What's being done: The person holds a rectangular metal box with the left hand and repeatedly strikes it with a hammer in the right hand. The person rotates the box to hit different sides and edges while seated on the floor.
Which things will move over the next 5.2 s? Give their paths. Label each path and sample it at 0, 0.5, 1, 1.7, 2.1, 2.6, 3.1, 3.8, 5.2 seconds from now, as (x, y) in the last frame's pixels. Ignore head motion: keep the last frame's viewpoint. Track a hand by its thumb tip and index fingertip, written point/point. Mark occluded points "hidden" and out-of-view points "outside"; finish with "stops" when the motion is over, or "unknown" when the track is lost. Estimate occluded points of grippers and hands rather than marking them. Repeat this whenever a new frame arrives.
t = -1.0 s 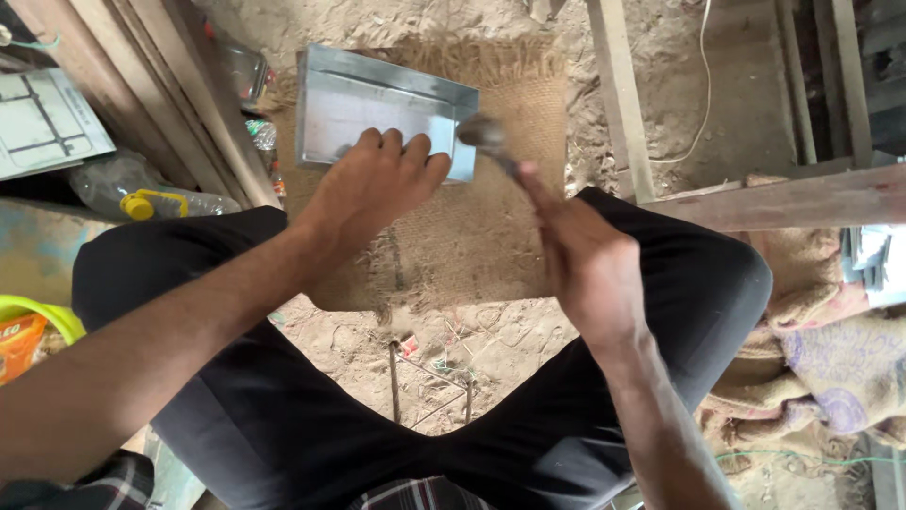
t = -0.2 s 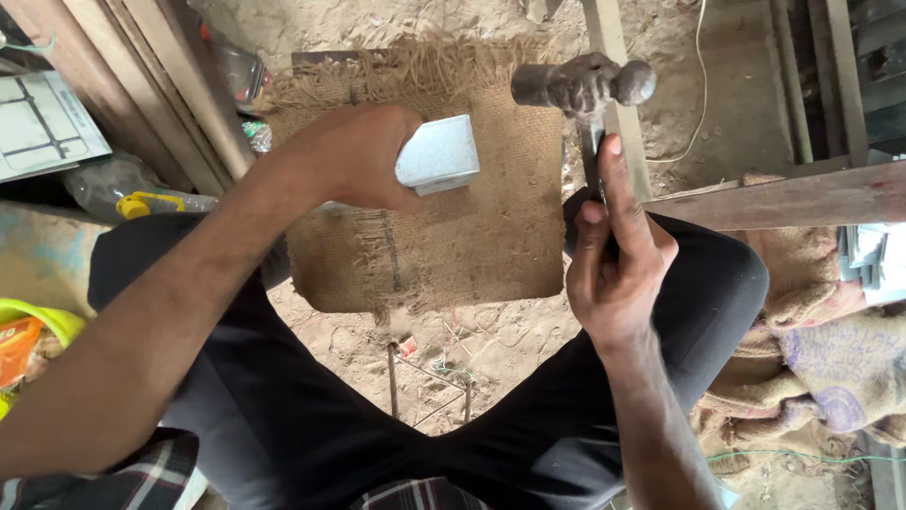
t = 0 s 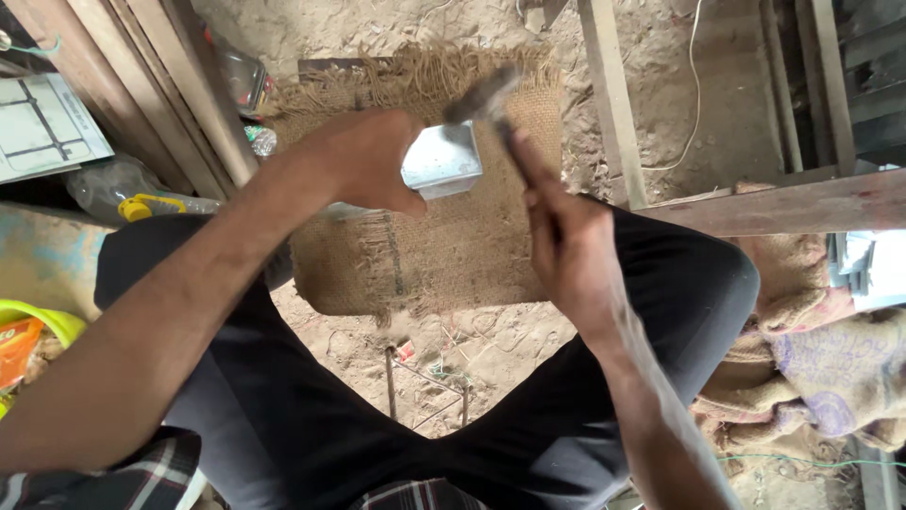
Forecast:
rectangular metal box: (413, 167) (411, 173) (415, 174) (405, 166) (405, 215) (438, 107) (437, 107) (446, 105) (388, 119)
ball-peen hammer: (510, 137) (609, 114) (635, 131) (545, 119) (578, 147) (562, 164) (524, 149) (576, 152) (547, 194)
left hand: (407, 214)/(391, 177) (413, 212)/(395, 170) (415, 214)/(402, 177) (424, 210)/(407, 153) (448, 261)/(427, 152) (488, 158)/(378, 73) (487, 167)/(385, 82) (482, 167)/(388, 78) (376, 92)/(347, 108)
right hand: (546, 205)/(533, 153) (582, 187)/(611, 136) (588, 197)/(623, 138) (558, 197)/(569, 134) (593, 196)/(612, 140) (575, 231)/(589, 166) (584, 232)/(575, 159) (584, 245)/(580, 183) (545, 258)/(570, 201)

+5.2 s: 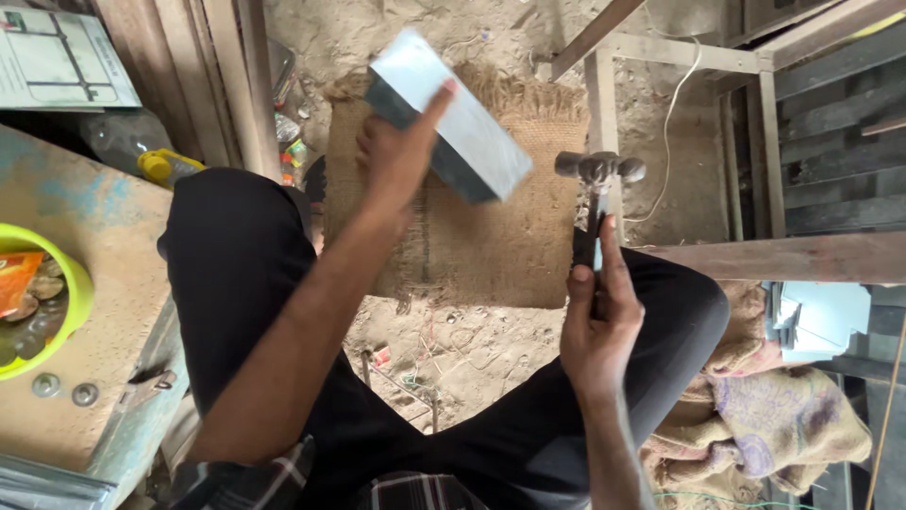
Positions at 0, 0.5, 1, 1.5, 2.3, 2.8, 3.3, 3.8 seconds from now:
rectangular metal box: (447, 118) (450, 133) (453, 127) (442, 106) (514, 91) (481, 104) stops
ball-peen hammer: (595, 210) (629, 216) (549, 251) (536, 224) (539, 236) (532, 229) (665, 205) (582, 231)
left hand: (455, 91)/(403, 100) (457, 121)/(345, 94) (461, 122)/(373, 118) (483, 133)/(486, 124) (544, 165)/(549, 149) (515, 137)/(505, 124) stops
right hand: (581, 266)/(613, 219) (600, 262)/(624, 227) (546, 306)/(571, 258) (523, 277)/(545, 232) (552, 242)/(578, 219) (529, 276)/(545, 264) (626, 271)/(666, 238) (572, 281)/(596, 241)

